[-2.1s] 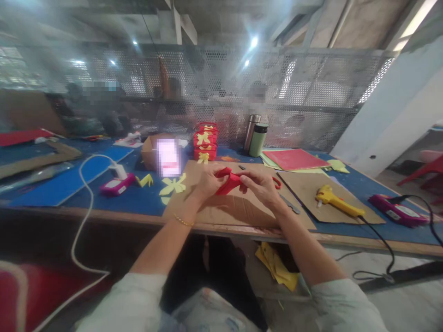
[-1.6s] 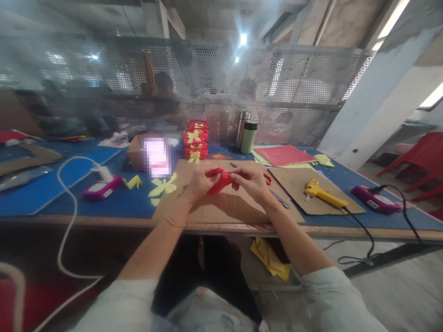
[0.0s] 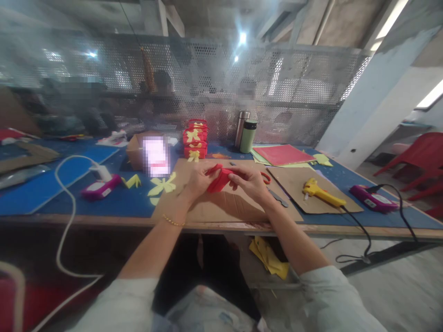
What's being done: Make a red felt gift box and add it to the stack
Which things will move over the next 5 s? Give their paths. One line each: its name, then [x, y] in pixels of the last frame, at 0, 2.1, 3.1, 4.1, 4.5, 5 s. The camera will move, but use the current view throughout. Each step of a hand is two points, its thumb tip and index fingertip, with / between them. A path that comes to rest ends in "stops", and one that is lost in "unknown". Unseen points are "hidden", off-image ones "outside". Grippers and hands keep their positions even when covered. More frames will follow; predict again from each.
red felt box: [219, 179] [218, 172] [232, 164] [229, 170] stops
left hand: [223, 169]/[216, 178] [213, 165]/[213, 166] [223, 174]/[225, 162] [223, 175]/[227, 165] [219, 171]/[225, 166] [218, 173]/[223, 163]
right hand: [228, 175]/[222, 172] [226, 174]/[221, 168] [235, 165]/[236, 163] [234, 165]/[233, 176] [236, 163]/[231, 172] [232, 174]/[227, 174]

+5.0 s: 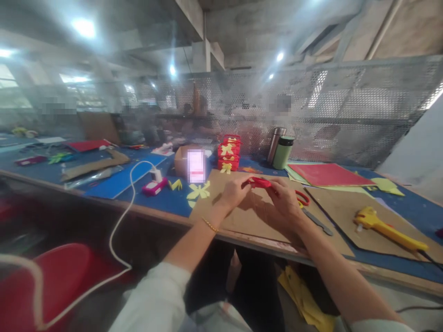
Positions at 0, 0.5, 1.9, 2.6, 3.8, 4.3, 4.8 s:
left hand: [250, 185]/[256, 176] [251, 187]/[249, 182] [254, 183]/[257, 178] [260, 185]/[261, 186] [259, 186]/[263, 184] [257, 185]/[260, 185] [254, 184]/[257, 182]
right hand: [265, 187]/[259, 187] [263, 187]/[257, 187] [262, 187]/[254, 181] [266, 182]/[258, 176] [266, 180]/[257, 185] stops

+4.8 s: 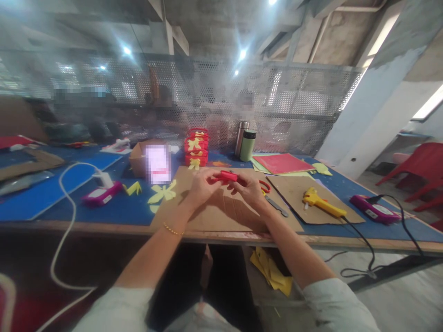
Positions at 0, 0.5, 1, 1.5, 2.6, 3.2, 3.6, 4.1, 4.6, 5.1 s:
red felt box: [227, 177] [223, 177] [217, 172] [223, 178] [215, 212] [211, 220] [221, 234] [220, 231] [217, 228] [215, 234]
yellow hot glue gun: [323, 203] [323, 203] [323, 203] [323, 203] [323, 203] [323, 203] [323, 203] [323, 203] [317, 199] [318, 193]
left hand: [221, 180]/[224, 177] [219, 180]/[220, 177] [212, 172]/[210, 171] [217, 180]/[219, 180] [214, 224]/[206, 209] [206, 229]/[200, 231] [219, 241]/[217, 240] [212, 239]/[213, 242] [209, 236]/[207, 241] [210, 239]/[210, 245]
right hand: [227, 182]/[225, 180] [226, 179]/[222, 178] [242, 179]/[243, 171] [292, 190]/[285, 188] [214, 225]/[209, 219] [241, 234]/[235, 219] [240, 248]/[225, 244] [251, 249]/[235, 240] [313, 204]/[313, 200] [320, 204]/[317, 212]

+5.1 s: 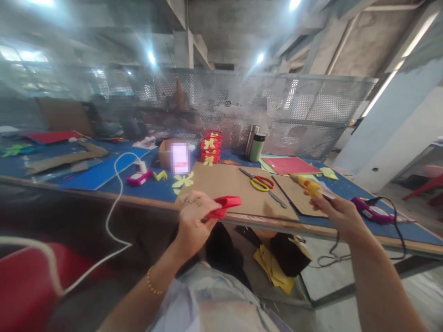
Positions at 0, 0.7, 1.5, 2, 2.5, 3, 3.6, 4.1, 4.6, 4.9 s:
red felt box: [225, 205] [226, 213] [226, 214] [226, 214] [226, 209] [223, 205] [229, 199] [233, 205] [231, 209] [232, 210]
yellow hot glue gun: [311, 187] [281, 231] [282, 237] [281, 235] [280, 233] [312, 190] [309, 193] [319, 197] stops
left hand: [222, 208]/[221, 212] [224, 215]/[226, 215] [226, 216]/[226, 217] [225, 216]/[227, 217] [223, 211]/[224, 216] [218, 204]/[215, 205] [225, 201]/[222, 199] [229, 208]/[229, 208] [226, 208]/[227, 210] [228, 211]/[229, 215]
right hand: [313, 196]/[312, 204] [301, 254]/[275, 230] [311, 263]/[275, 234] [307, 257]/[275, 233] [304, 256]/[274, 233] [318, 205]/[305, 203] [308, 195]/[309, 194] [240, 213]/[239, 200] [238, 213]/[240, 207] [235, 214]/[237, 206]

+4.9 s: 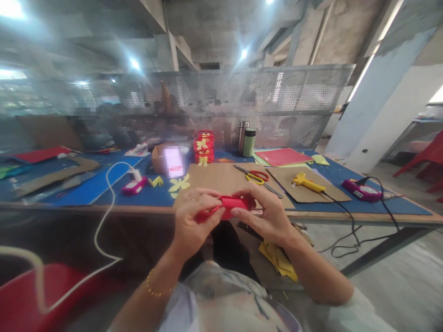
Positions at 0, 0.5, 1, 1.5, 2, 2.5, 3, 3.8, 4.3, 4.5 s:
red felt box: [226, 207] [225, 206] [221, 209] [224, 206] [228, 203] [227, 205] [217, 213] [214, 201] stops
left hand: [223, 208]/[224, 212] [219, 205]/[219, 202] [220, 206]/[220, 207] [218, 206]/[218, 206] [220, 208]/[222, 208] [219, 209]/[222, 211] [217, 201]/[213, 198] [208, 188]/[201, 187] [210, 192]/[208, 189] [211, 195]/[208, 187]
right hand: [229, 210]/[232, 202] [239, 204]/[234, 191] [235, 209]/[220, 197] [246, 203]/[233, 198] [242, 200]/[220, 190] [235, 208]/[220, 191] [225, 217]/[215, 200] [222, 208]/[218, 208] [225, 203]/[221, 196] [224, 203]/[220, 194]

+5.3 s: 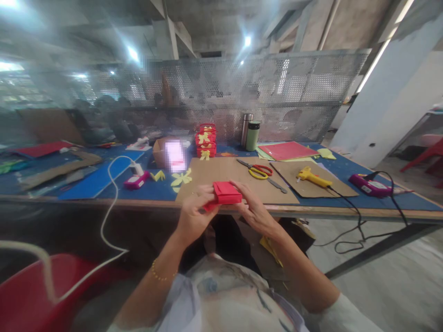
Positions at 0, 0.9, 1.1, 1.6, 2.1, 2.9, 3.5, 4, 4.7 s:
red felt box: [225, 194] [223, 188] [224, 185] [225, 189] [223, 198] [214, 196] [209, 201] stops
left hand: [222, 202]/[223, 199] [219, 198]/[219, 199] [216, 195]/[217, 193] [228, 199]/[229, 196] [234, 204]/[231, 195] [207, 190]/[208, 187] [206, 197]/[209, 197] [209, 200]/[210, 199] [209, 203]/[210, 199]
right hand: [232, 200]/[225, 182] [233, 198]/[237, 178] [232, 198]/[235, 179] [224, 206]/[215, 194] [234, 178]/[218, 184] [232, 213]/[230, 192] [231, 213]/[223, 202] [223, 214]/[215, 198] [221, 212]/[209, 197]

